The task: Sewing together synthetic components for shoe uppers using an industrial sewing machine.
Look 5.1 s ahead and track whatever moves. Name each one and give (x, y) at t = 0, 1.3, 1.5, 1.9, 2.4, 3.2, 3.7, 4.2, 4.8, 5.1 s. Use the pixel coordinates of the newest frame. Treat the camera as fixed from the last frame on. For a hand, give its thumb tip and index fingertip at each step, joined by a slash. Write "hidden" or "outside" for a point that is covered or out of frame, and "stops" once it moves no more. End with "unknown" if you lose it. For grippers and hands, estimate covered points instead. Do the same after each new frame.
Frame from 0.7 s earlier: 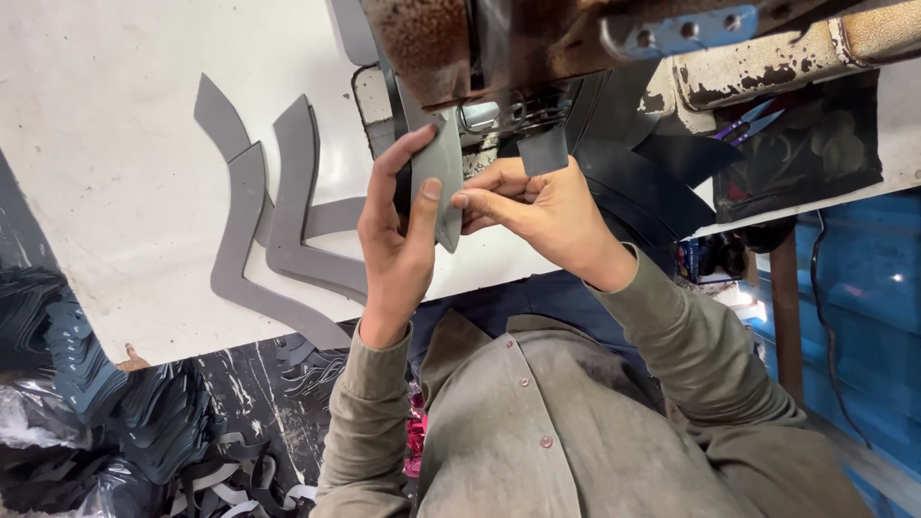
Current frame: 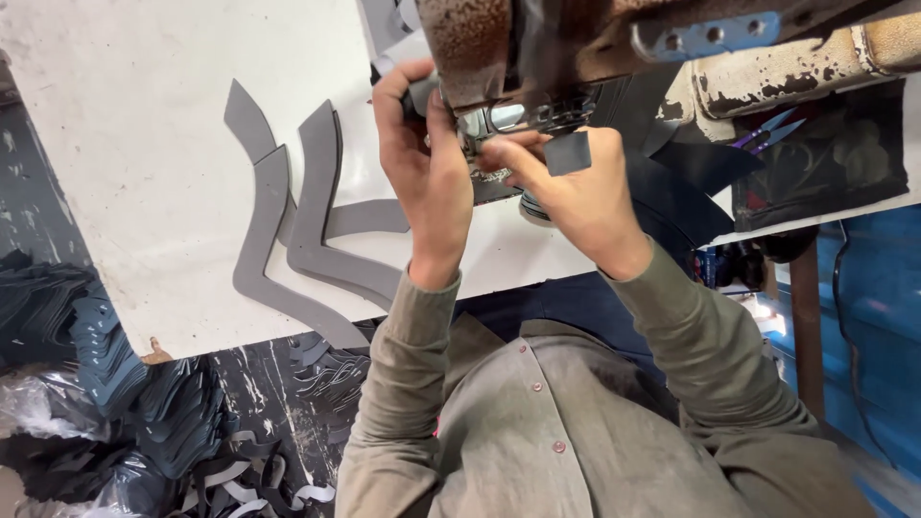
gray V-shaped shoe piece: (255, 262) (421, 247) (464, 319) (467, 272) (456, 256) (471, 175) (495, 145) (474, 168) (453, 135) (420, 104)
left hand: (441, 95)/(436, 76) (415, 275)/(428, 264) (414, 238)/(452, 214) (463, 193)/(461, 146) (457, 138)/(447, 121) (486, 193)/(455, 152) (455, 118)/(433, 77) (455, 177)/(445, 134) (456, 140)/(444, 110) (451, 98)/(442, 91)
right hand: (502, 149)/(491, 144) (452, 295)/(445, 281) (506, 327)/(499, 319) (480, 313)/(477, 310) (474, 280)/(469, 278) (504, 174)/(508, 160) (518, 157)/(516, 140) (496, 189)/(488, 190) (497, 162)/(486, 162) (606, 149)/(610, 131)

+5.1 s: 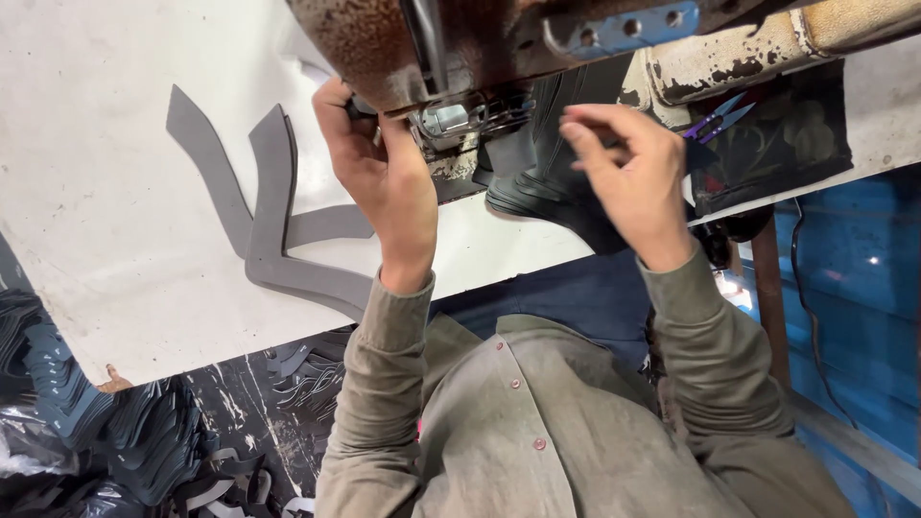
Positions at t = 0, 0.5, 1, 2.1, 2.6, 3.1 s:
gray V-shaped shoe piece: (266, 256) (271, 247) (288, 271) (434, 265) (438, 252) (442, 185)
black curved shoe piece: (587, 170) (612, 149) (465, 193) (394, 193) (397, 184) (407, 209)
left hand: (395, 95)/(385, 88) (279, 257)/(242, 234) (253, 307)/(259, 293) (417, 180)/(411, 143) (437, 165)/(411, 123) (438, 181)/(408, 143)
right hand: (563, 139)/(567, 120) (616, 155)/(623, 157) (454, 235)/(453, 230) (437, 313)/(441, 308) (455, 274)/(453, 273) (470, 217)/(467, 209)

